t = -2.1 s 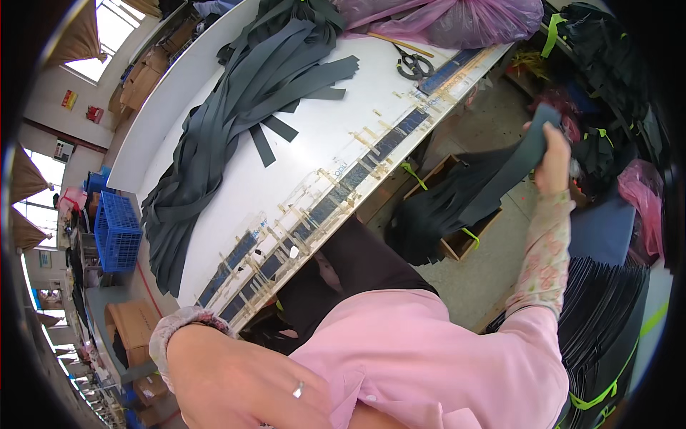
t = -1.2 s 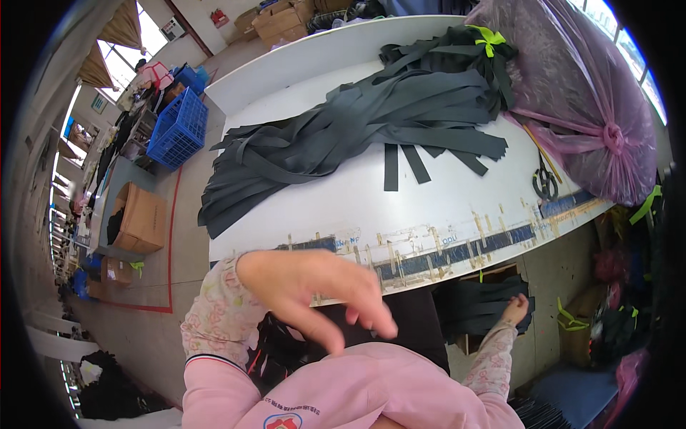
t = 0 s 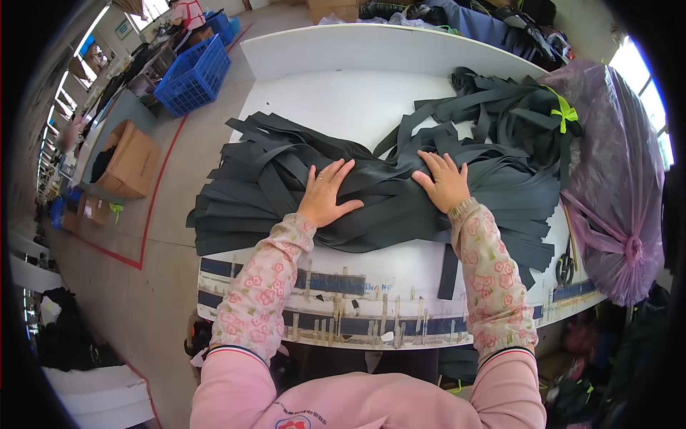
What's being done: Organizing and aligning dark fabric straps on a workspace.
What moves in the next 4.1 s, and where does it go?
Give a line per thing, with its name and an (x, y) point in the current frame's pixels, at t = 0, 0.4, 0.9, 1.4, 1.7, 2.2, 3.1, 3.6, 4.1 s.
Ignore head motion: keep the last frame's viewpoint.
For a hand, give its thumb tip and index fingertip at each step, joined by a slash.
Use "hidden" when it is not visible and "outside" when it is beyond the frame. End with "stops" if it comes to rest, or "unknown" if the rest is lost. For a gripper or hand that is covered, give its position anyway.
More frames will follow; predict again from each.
bundle of dark fabric straps: hidden hidden hidden hidden hidden (414, 199) (417, 208) (482, 100) hidden
large pile of dark fabric straps: (381, 195) (374, 195) (376, 193) (379, 191) (379, 195) (382, 161) stops
left hand: (362, 203)/(353, 162) (391, 245)/(390, 205) (394, 242)/(390, 233) (388, 245)/(393, 204) (392, 256)/(401, 221) (420, 274)/(419, 262) (416, 250)/(421, 231) (393, 285)/(404, 253) (408, 255)/(412, 237)
right hand: (414, 174)/(423, 153) (417, 213)/(410, 193) (446, 224)/(443, 218) (420, 223)/(405, 202) (428, 242)/(426, 235) (442, 229)/(432, 206) (439, 223)/(424, 191) (523, 115)/(514, 72) unknown

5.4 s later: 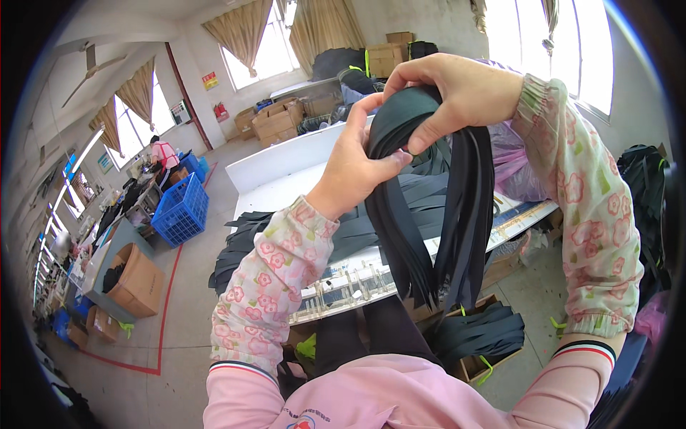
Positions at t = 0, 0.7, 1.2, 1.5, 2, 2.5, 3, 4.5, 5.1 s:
bundle of dark fabric straps: (413, 107) (503, 208) (279, 325) (266, 317) (255, 321) (252, 311) (251, 314) (239, 321) (242, 323)
left hand: (411, 157)/(396, 104) (346, 294)/(354, 273) (270, 322)/(273, 311) (267, 337)/(267, 331) (221, 313)/(234, 296) (235, 293)/(220, 278) (215, 299)/(226, 281) (235, 300)/(251, 284) (233, 302)/(252, 285)
right hand: (417, 145)/(397, 102) (530, 235)/(507, 182) (283, 341)/(272, 297) (272, 329)/(273, 312) (266, 343)/(262, 313) (266, 337)/(266, 314) (270, 338)/(267, 315) (223, 277)/(203, 268) (229, 285)/(203, 276)

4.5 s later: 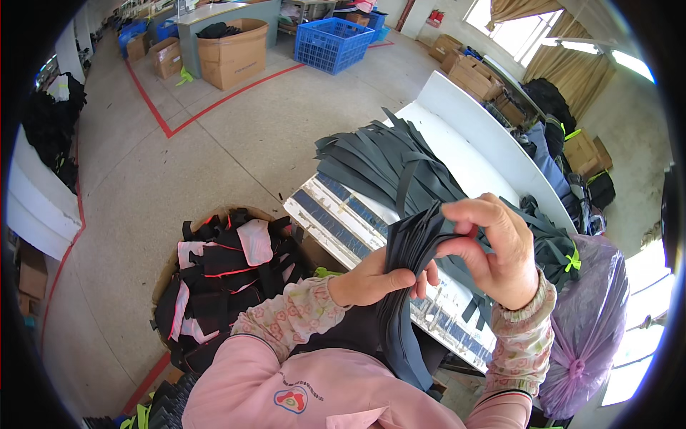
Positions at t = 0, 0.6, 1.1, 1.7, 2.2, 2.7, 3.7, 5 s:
bundle of dark fabric straps: (394, 311) (392, 314) (389, 320) (391, 317) (392, 318) (393, 319) (392, 322) (391, 327)
left hand: (411, 276)/(433, 268) (408, 278)/(432, 271) (399, 278)/(437, 269) (401, 270)/(435, 265) (401, 270)/(436, 270) (402, 270)/(435, 269) (399, 276)/(428, 273) (385, 262)/(437, 274)
right hand: (443, 253)/(447, 222) (431, 262)/(427, 222) (436, 260)/(445, 241) (435, 260)/(433, 227) (433, 267)/(431, 227) (435, 260)/(436, 236) (429, 277)/(416, 234) (433, 278)/(430, 248)

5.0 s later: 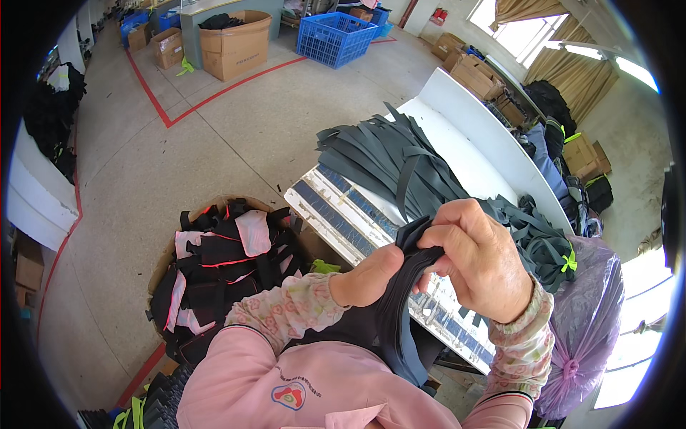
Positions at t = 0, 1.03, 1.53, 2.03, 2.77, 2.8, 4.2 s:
bundle of dark fabric straps: (393, 317) (398, 331) (405, 332) (409, 334) (409, 328) (409, 328) (425, 335)
left hand: (389, 252)/(439, 266) (422, 327)/(444, 306) (429, 311)/(448, 287) (425, 318)/(447, 292) (426, 295)/(445, 268) (426, 297)/(446, 270) (431, 320)/(442, 292)
right hand: (436, 270)/(434, 239) (437, 294)/(417, 239) (460, 290)/(442, 202) (449, 304)/(422, 231) (455, 275)/(457, 258) (454, 277)/(458, 261) (435, 280)/(436, 245)

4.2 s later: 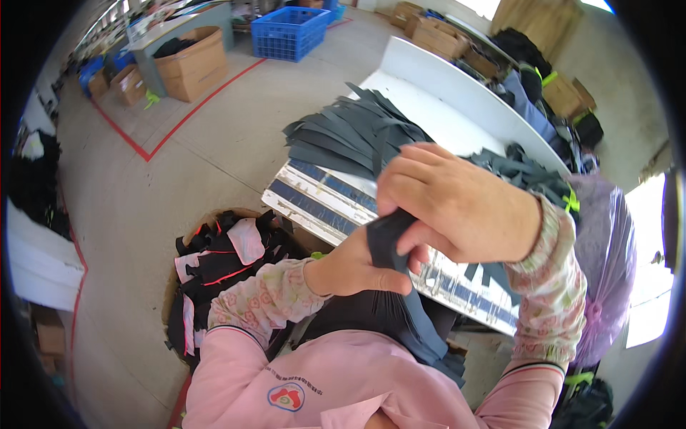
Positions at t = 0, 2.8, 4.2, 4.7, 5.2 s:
bundle of dark fabric straps: (409, 311) (515, 248) (366, 238) (350, 225) (349, 223)
right hand: (407, 251)/(397, 214) (473, 344)/(485, 331) (420, 231)/(419, 218) (323, 201)/(319, 187) (320, 197)/(319, 184)

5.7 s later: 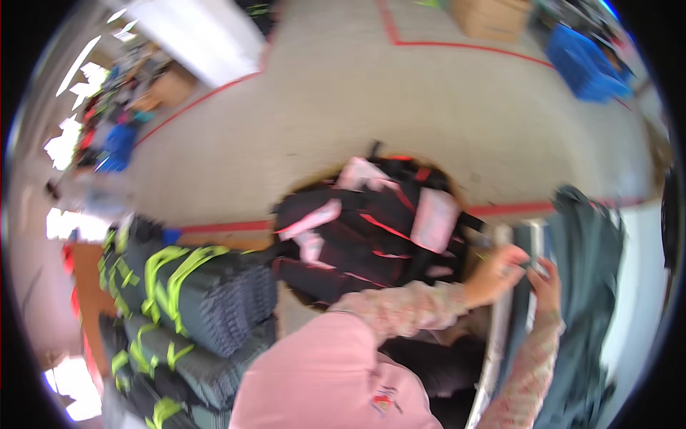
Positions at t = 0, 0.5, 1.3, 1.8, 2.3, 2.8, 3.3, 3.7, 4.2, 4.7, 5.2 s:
bundle of dark fabric straps: (519, 322) (522, 315) (511, 346) (498, 380) (495, 387) (497, 396) (482, 424) outside outside outside (481, 400)
left hand: (518, 272)/(522, 260) (532, 263)/(531, 260) (516, 249)/(520, 246) (511, 240)/(515, 235) (513, 234)/(516, 229) (506, 342)/(516, 342) (492, 359)/(501, 357) (494, 347)/(503, 346) stops
right hand: (531, 272)/(539, 259) (536, 263)/(541, 254) (491, 393)/(511, 381) (482, 411)/(500, 409) (478, 423)/(493, 419) (476, 424)/(489, 421) outside outside outside outside outside

